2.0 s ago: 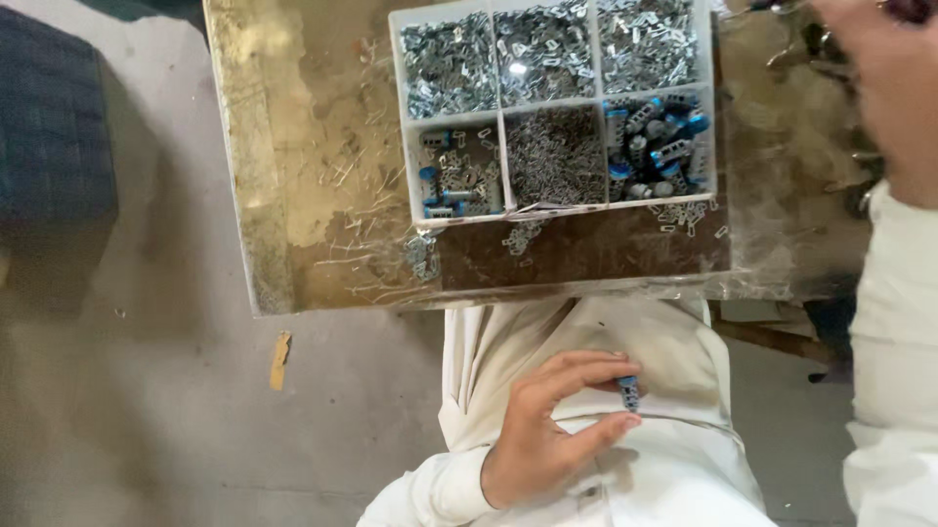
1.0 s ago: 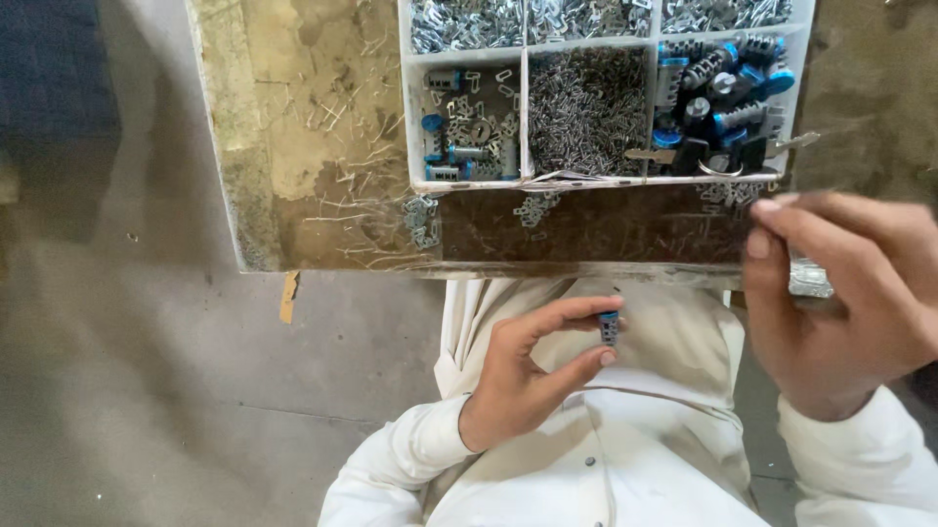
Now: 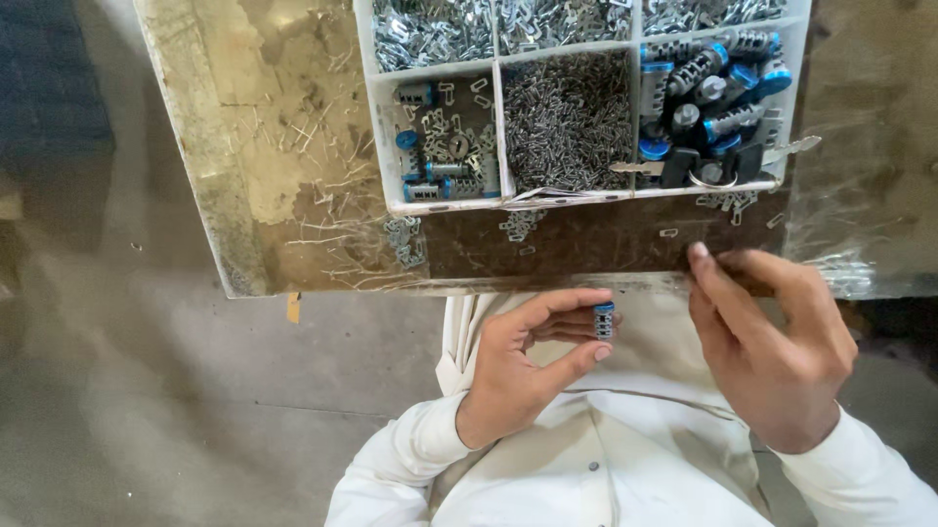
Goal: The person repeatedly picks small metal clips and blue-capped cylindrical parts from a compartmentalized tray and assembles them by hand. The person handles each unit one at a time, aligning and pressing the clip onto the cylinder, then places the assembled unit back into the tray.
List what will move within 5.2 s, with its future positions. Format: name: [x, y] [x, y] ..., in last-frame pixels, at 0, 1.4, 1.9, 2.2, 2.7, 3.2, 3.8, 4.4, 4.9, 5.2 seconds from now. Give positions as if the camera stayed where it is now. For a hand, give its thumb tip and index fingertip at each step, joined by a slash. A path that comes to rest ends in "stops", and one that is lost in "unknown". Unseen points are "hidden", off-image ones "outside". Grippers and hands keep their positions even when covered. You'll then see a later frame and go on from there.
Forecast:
grey lock cylinder with blue cap: [604, 321] [613, 318] [607, 319] [607, 317] [575, 310] [541, 310] [581, 312] [588, 312] [603, 315] [605, 313]
small flat metal clip: [668, 233] [668, 233] [626, 309] [615, 320] hidden hidden hidden hidden hidden hidden
small flat metal clip: hidden hidden hidden hidden hidden hidden hidden hidden [733, 216] [694, 265]
left hand: [602, 352]/[604, 295] [611, 353]/[613, 293] [608, 353]/[601, 292] [603, 348]/[604, 291] [577, 345]/[569, 284] [550, 341]/[536, 282] [582, 345]/[577, 286] [586, 347]/[583, 286] [601, 348]/[601, 289] [605, 350]/[604, 288]
right hand: [698, 278]/[698, 253] [676, 301]/[666, 276] [646, 316]/[658, 298] [638, 323]/[644, 306] [616, 311]/[594, 284] [594, 308]/[594, 293] [603, 312]/[614, 296] [646, 313]/[635, 291] [725, 265]/[739, 236] [703, 284]/[718, 270]

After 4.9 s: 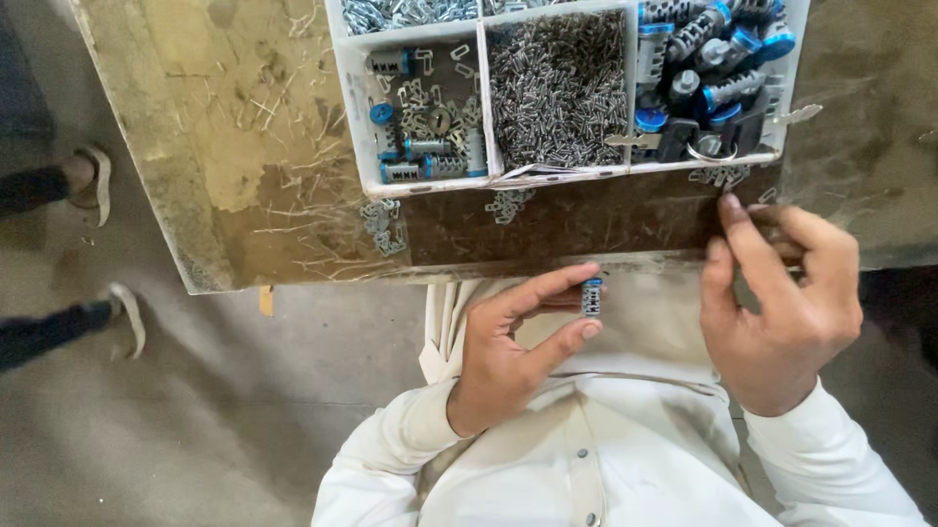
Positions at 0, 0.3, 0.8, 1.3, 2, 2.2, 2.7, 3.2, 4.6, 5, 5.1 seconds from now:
grey lock cylinder with blue cap: [592, 297] [594, 296] [602, 303] [593, 302] [466, 294] [430, 294] [503, 296] [532, 299] [558, 295] stops
small flat metal clip: [727, 189] [685, 242] [619, 289] [618, 311] hidden hidden hidden hidden hidden hidden hidden
left hand: [592, 333]/[590, 271] [595, 334]/[593, 270] [600, 340]/[597, 275] [594, 336]/[589, 273] [481, 323]/[459, 267] [447, 321]/[420, 271] [511, 329]/[491, 269] [538, 334]/[524, 275] [560, 329]/[550, 262] [556, 321]/[554, 273] [559, 333]/[551, 277]
right hand: [718, 241]/[733, 211] [694, 261]/[711, 247] [624, 298]/[644, 283] [626, 311]/[636, 292] [507, 296]/[464, 267] [455, 275]/[402, 246] [534, 298]/[535, 281] [554, 312]/[544, 294] [579, 309]/[581, 289] [585, 293]/[581, 266] [587, 297]/[591, 263]

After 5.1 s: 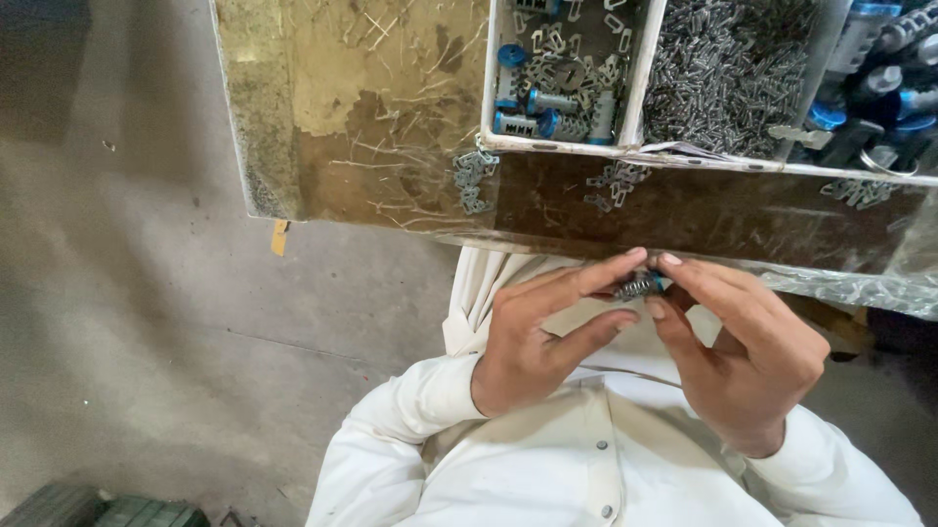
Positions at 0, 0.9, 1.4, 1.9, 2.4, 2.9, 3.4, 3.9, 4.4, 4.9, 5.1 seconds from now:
grey lock cylinder with blue cap: [638, 287] [630, 314] [644, 326] hidden hidden hidden hidden hidden hidden hidden hidden
grey lock cylinder with blue cap: [536, 4] [536, 4] [536, 4] [536, 4] [536, 4] [536, 4] [582, 13] [652, 85] [692, 264] [687, 284] [681, 288]
black-headed keys on a ring: [876, 151] [760, 317] [711, 331] hidden hidden hidden hidden hidden hidden hidden hidden
left hand: [624, 325]/[633, 265] [620, 337]/[627, 301] [638, 356]/[641, 301] [561, 227]/[570, 183] [552, 250]/[585, 222] [669, 271]/[704, 213] [556, 65]/[573, 48] [632, 125]/[639, 82] [671, 298]/[685, 237] [673, 329]/[694, 247] [666, 328]/[691, 239]
right hand: [658, 293]/[675, 258] [765, 307]/[767, 285] [657, 344]/[659, 309] [674, 274]/[684, 238] [646, 263]/[648, 246] [767, 242]/[770, 213] [822, 164]/[824, 129] [758, 230]/[775, 197] [712, 262]/[738, 241] [712, 278]/[746, 255] [718, 260]/[776, 221]

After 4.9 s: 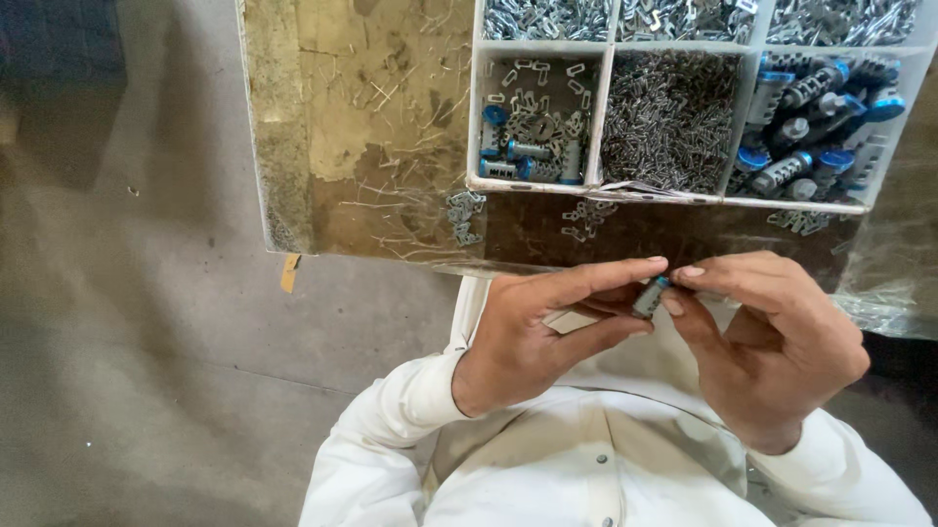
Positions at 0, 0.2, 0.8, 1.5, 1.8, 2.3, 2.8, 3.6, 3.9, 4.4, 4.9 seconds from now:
grey lock cylinder with blue cap: [651, 296] [639, 299] [665, 77] [675, 84] [676, 89] [676, 94] [673, 95] [684, 88] stops
left hand: [640, 337]/[651, 262] [629, 334]/[643, 256] [650, 118]/[685, 32] [662, 140]/[690, 46] [667, 142]/[690, 51] [666, 148]/[694, 49] [662, 148]/[686, 52] [674, 150]/[697, 45] [677, 139]/[696, 34] [673, 146]/[687, 48] [669, 145]/[695, 49]
right hand: [674, 290]/[700, 269] [672, 273]/[714, 238] [701, 139]/[722, 112] [733, 147]/[750, 129] [737, 148]/[751, 137] [735, 148]/[751, 140] [724, 152]/[743, 129] [751, 176]/[757, 137] [752, 172]/[766, 154] [727, 158]/[735, 147] [737, 164]/[753, 156]

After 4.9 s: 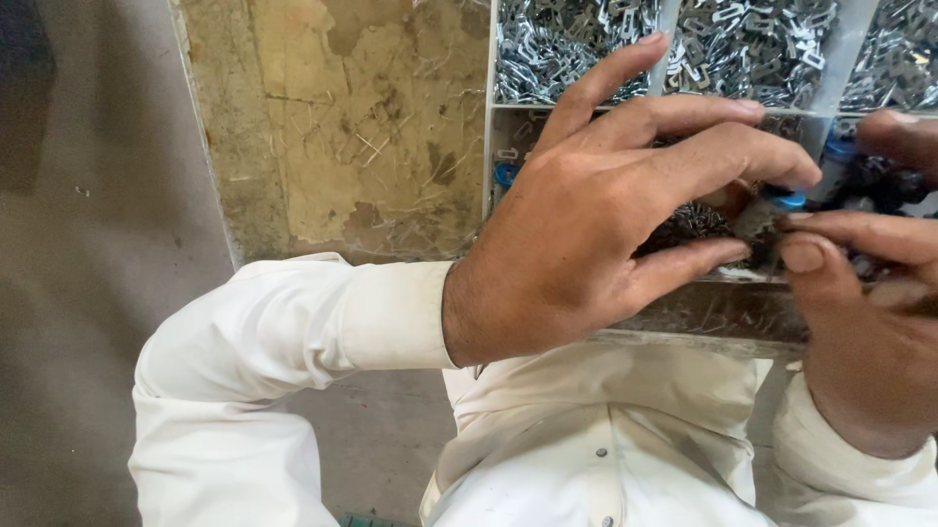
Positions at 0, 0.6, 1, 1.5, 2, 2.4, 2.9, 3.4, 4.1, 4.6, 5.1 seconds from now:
grey lock cylinder with blue cap: [768, 214] [762, 212] [762, 190] [758, 216] [762, 223] [756, 221] [757, 222] [753, 211] [758, 220] [755, 177] [734, 446]
left hand: [736, 259]/[795, 183] [734, 262]/[781, 180] [737, 231]/[801, 158] [735, 258]/[788, 181] [738, 262]/[790, 184] [729, 264]/[791, 186] [735, 266]/[789, 185] [733, 255]/[795, 179] [741, 269]/[793, 179] [729, 239]/[777, 163] [725, 478]/[734, 418]
right hand: [785, 237]/[804, 230] [772, 230]/[790, 215] [740, 244]/[770, 212] [808, 240]/[818, 229] [807, 240]/[815, 237] [782, 243]/[803, 236] [790, 250]/[797, 247] [785, 237]/[797, 240] [780, 238]/[794, 242] [881, 229]/[897, 208] outside

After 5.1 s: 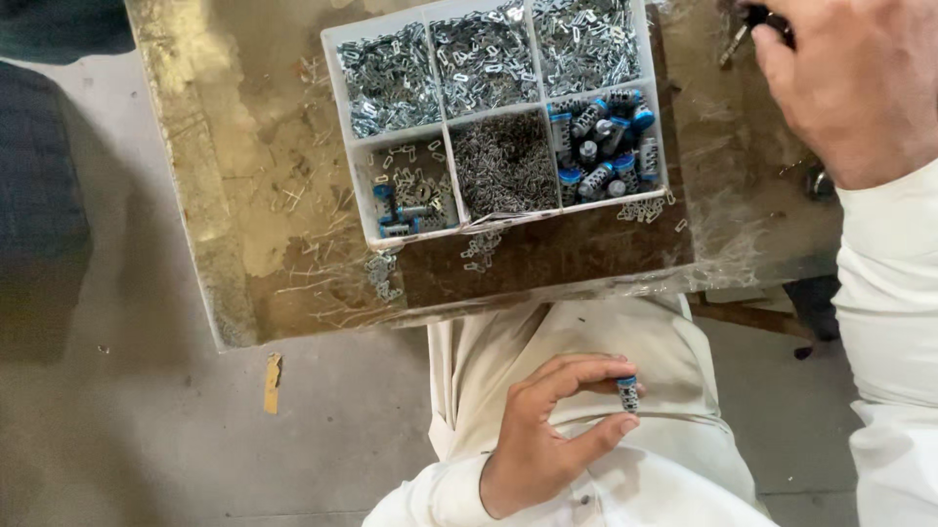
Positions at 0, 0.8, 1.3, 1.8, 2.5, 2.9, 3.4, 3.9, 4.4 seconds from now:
grey lock cylinder with blue cap: [629, 394] [599, 380] [597, 374] [583, 356] [581, 347] [583, 346] [583, 345] [507, 339] [439, 330]
black-headed keys on a ring: [756, 22] [674, 187] [657, 196] [672, 207] stops
left hand: [627, 425]/[624, 370] [600, 409]/[598, 355] [599, 404]/[597, 350] [587, 378]/[585, 331] [584, 374]/[582, 326] [585, 373]/[579, 322] [583, 376]/[581, 319] [509, 366]/[500, 317] [446, 353]/[429, 313]
right hand: [781, 50]/[784, 27] [658, 196]/[661, 178] [659, 197]/[659, 188] [699, 281]/[700, 258] [635, 313]/[643, 295] [608, 354]/[616, 329] [598, 347]/[600, 330] [532, 336]/[508, 310] [468, 307]/[426, 281]

